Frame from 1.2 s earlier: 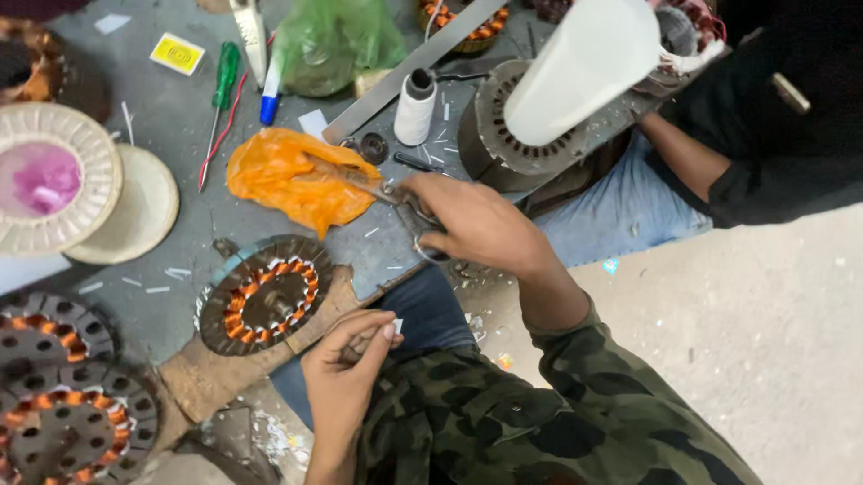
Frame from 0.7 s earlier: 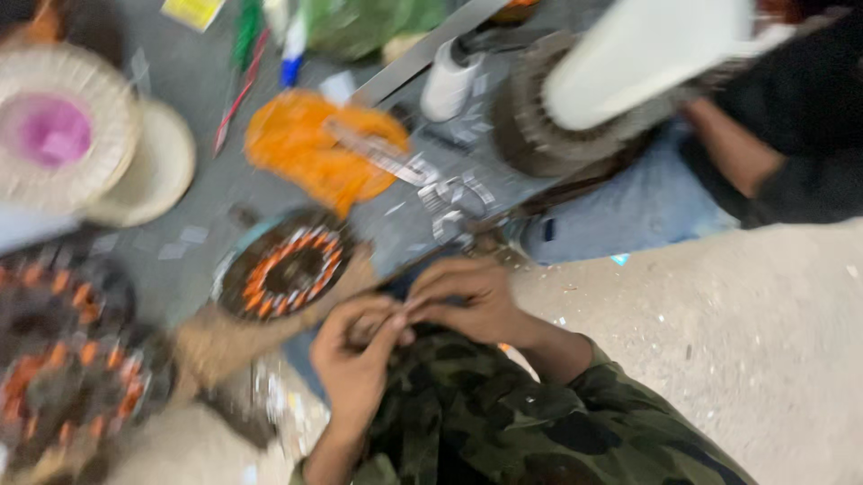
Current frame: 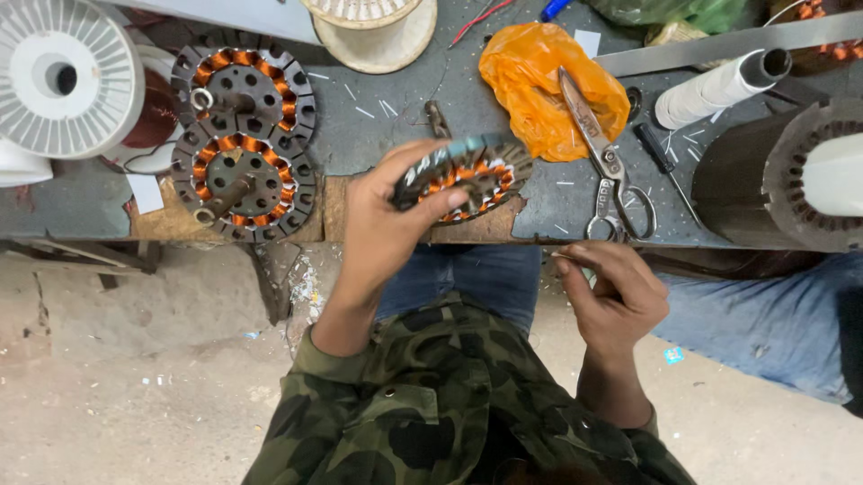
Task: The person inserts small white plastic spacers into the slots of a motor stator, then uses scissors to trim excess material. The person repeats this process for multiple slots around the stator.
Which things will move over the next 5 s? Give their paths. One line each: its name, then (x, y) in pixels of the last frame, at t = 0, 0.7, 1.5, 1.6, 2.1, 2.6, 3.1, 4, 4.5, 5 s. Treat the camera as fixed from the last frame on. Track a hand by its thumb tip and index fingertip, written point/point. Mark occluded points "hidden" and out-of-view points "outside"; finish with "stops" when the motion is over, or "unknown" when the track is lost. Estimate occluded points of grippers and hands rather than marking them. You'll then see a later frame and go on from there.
copper-wound motor stator with shaft: (465, 179) (472, 237) (485, 244) (484, 244) (487, 245) (480, 243) (481, 272) (481, 216) (484, 218) (488, 213)
small white plastic spacer: (557, 255) (496, 254) (516, 267) (514, 268) hidden hidden hidden hidden hidden hidden
black-handled screwdriver: (667, 171) (667, 171) (667, 171) (667, 171) (667, 171) (667, 171) (667, 171) (667, 171) (670, 169) (711, 249)
left hand: (462, 201)/(450, 152) (468, 268)/(462, 214) (486, 272)/(495, 232) (486, 273)/(495, 230) (493, 278)/(495, 233) (488, 279)/(490, 225) (483, 301)/(474, 242) (481, 246)/(469, 185) (490, 247)/(485, 188) (502, 246)/(497, 185)
right hand: (561, 258)/(577, 244) (506, 266)/(501, 262) (509, 285)/(510, 266) (508, 296)/(504, 268) (509, 287)/(501, 265) (498, 280)/(513, 253) (487, 281)/(518, 261) (510, 212)/(536, 216) (677, 182)/(691, 180) (654, 237)/(693, 229)

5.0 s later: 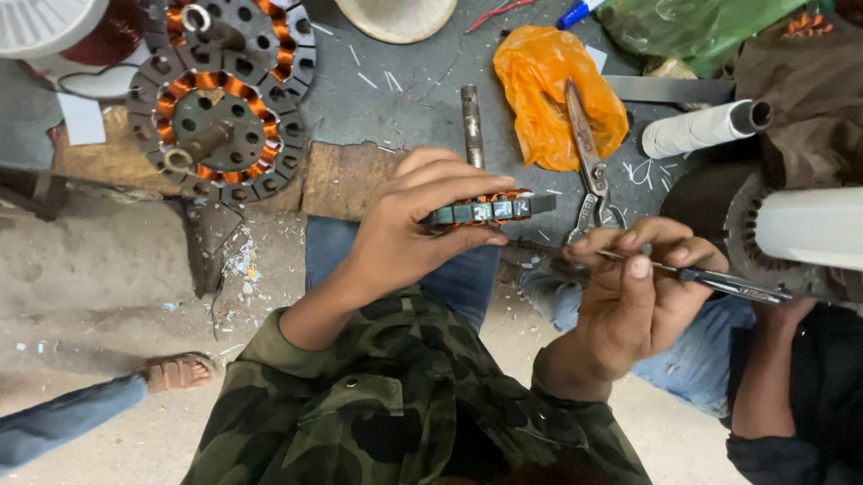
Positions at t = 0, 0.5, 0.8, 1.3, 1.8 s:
black-handled screwdriver: (690, 275) (633, 260) (587, 284) (636, 249) (563, 309)
left hand: (496, 245)/(506, 184) (501, 244)/(512, 182) (500, 232)/(510, 188) (490, 220)/(497, 180) (497, 226)/(504, 187)
right hand: (640, 257)/(674, 255) (587, 243)/(630, 239) (542, 241)/(591, 266) (609, 231)/(639, 235) (527, 258)/(561, 274)

